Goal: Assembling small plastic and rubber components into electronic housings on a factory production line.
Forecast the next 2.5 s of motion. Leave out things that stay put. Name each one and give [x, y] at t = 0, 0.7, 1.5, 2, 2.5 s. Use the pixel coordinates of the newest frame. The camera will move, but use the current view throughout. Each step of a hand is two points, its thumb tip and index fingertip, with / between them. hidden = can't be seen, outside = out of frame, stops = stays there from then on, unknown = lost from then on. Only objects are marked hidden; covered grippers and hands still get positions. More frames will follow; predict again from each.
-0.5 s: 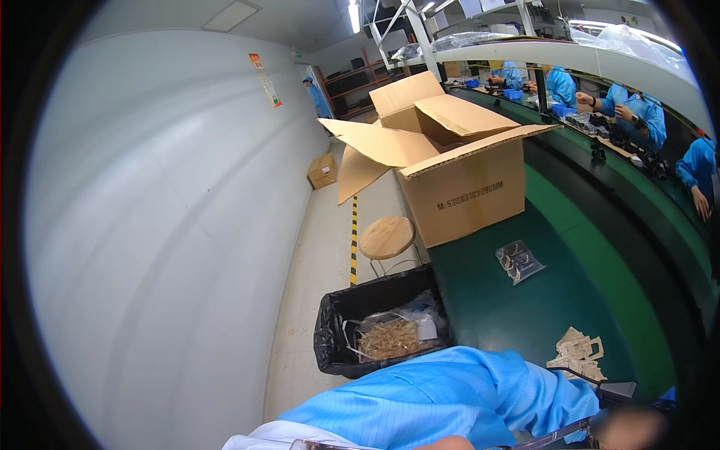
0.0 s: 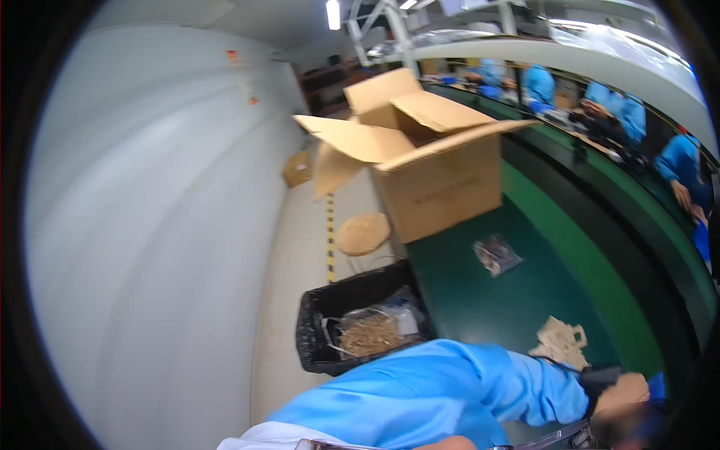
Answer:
left hand: [633, 414]/[634, 410] outside outside outside outside
right hand: [632, 440]/[637, 433] outside outside outside outside

